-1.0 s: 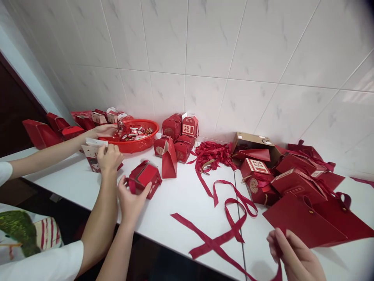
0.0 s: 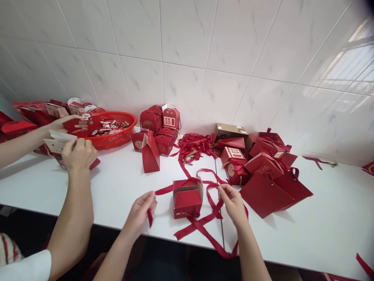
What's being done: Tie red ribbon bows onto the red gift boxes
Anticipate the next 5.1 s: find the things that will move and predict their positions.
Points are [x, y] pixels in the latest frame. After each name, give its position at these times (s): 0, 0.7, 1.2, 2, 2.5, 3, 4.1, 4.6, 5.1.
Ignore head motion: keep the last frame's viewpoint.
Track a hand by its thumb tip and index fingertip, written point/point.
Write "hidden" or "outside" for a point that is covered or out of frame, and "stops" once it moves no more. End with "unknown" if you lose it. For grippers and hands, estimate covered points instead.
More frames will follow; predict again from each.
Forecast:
red ribbon: [165, 190] [186, 186] [185, 187] [187, 189] [189, 165] [188, 171] [193, 188] [192, 189] [192, 197]
left hand: [155, 192]/[147, 208] [162, 189]/[168, 195] [149, 161]/[153, 157] [177, 150]/[185, 151] [196, 170]/[192, 180] unknown
right hand: [219, 187]/[217, 191] [213, 182]/[203, 190] [230, 165]/[226, 160] [224, 148]/[216, 145] [197, 169]/[188, 171] [206, 176]/[190, 173] [200, 195]/[202, 175] [201, 196]/[205, 180] [214, 195]/[220, 205]

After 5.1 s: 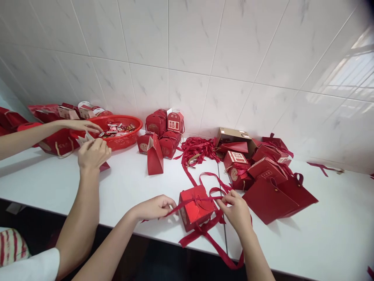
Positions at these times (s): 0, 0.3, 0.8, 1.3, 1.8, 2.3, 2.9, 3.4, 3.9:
red gift box with rounded flaps: [196, 208] [197, 216] [196, 209] [196, 205] [196, 205] [206, 196] [260, 135] stops
red ribbon: [196, 200] [198, 195] [198, 198] [198, 196] [196, 197] [201, 186] [267, 127] hidden hidden
red ribbon: [229, 263] [229, 263] [229, 263] [229, 263] [229, 263] [229, 263] [229, 263] [226, 254] [203, 212]
left hand: [178, 209]/[177, 214] [193, 202]/[200, 204] [193, 199]/[200, 205] [183, 190]/[182, 198] [181, 193]/[180, 195] [178, 197]/[175, 182] [175, 202]/[174, 190] [199, 231]/[200, 228] [180, 195]/[180, 198]
right hand: [218, 199]/[224, 208] [202, 198]/[203, 204] [200, 205]/[201, 206] [215, 201]/[218, 203] [212, 215]/[210, 194] [210, 211]/[206, 176] [275, 118]/[277, 118] [265, 241]/[255, 217] [213, 224]/[212, 217]

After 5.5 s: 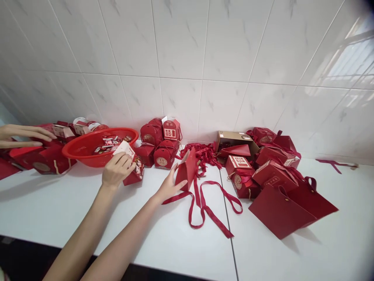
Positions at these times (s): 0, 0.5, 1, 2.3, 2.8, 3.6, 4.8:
red ribbon: hidden hidden [252, 270] [210, 277] [208, 236] [200, 278] [197, 248]
red gift box with cord handle: [166, 154] [166, 154] [180, 214] [189, 233] [189, 232] [185, 238] [186, 241]
left hand: [135, 158]/[131, 163] [119, 153]/[119, 151] [174, 233]/[191, 220] [180, 206]/[184, 212] [178, 214]/[177, 213] [177, 218]/[168, 201] [173, 225]/[178, 213]

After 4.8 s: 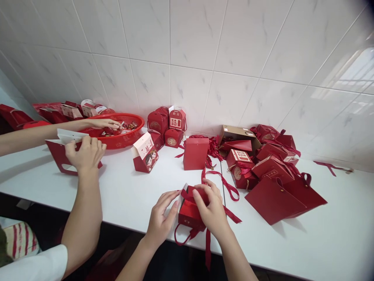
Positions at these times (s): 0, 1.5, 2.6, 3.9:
red ribbon: [202, 215] [204, 207] [200, 204] [203, 202]
red gift box with cord handle: [193, 208] [201, 216] stops
left hand: [177, 201]/[182, 192] [181, 186]/[181, 188] [174, 204]/[174, 210] [165, 182]/[165, 180]
right hand: [196, 192]/[194, 190] [218, 211]/[220, 214] [235, 214]/[239, 207] [252, 210]/[241, 204]

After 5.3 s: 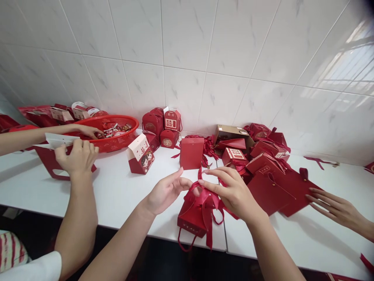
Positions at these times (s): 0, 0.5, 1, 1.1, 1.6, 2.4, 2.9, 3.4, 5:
red ribbon: [200, 189] [201, 183] [199, 205] [199, 205] [200, 203] [203, 208] [205, 209] [203, 207] [282, 115]
red gift box with cord handle: [196, 213] [196, 213] [196, 213] [196, 213] [198, 215] [201, 224] [202, 223] [202, 216] [272, 124]
left hand: [186, 168]/[198, 194] [186, 190]/[190, 184] [170, 200]/[168, 200] [183, 201]/[181, 195] [192, 202]/[186, 201] [197, 210]/[204, 220] [198, 214]/[211, 219] [188, 204]/[191, 207] [176, 210]/[177, 206]
right hand: [217, 184]/[199, 181] [227, 194]/[215, 182] [240, 212]/[245, 198] [226, 210]/[231, 194] [212, 209]/[212, 199] [204, 211]/[201, 218] [207, 218]/[207, 221] [215, 213]/[218, 217] [272, 127]/[285, 118]

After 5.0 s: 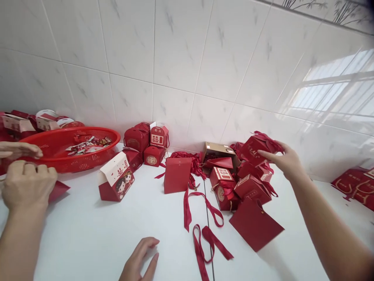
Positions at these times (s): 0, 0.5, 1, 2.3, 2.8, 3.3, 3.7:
red ribbon: [266, 140] [258, 147] stops
red ribbon: [207, 240] [207, 240] [204, 244] [201, 253] [207, 250] stops
gift box with cartoon couple: [116, 178] [116, 178] [116, 178] [116, 178] [118, 178] [163, 171] [163, 171]
right hand: [258, 152]/[269, 143] [257, 154]/[259, 152] unknown

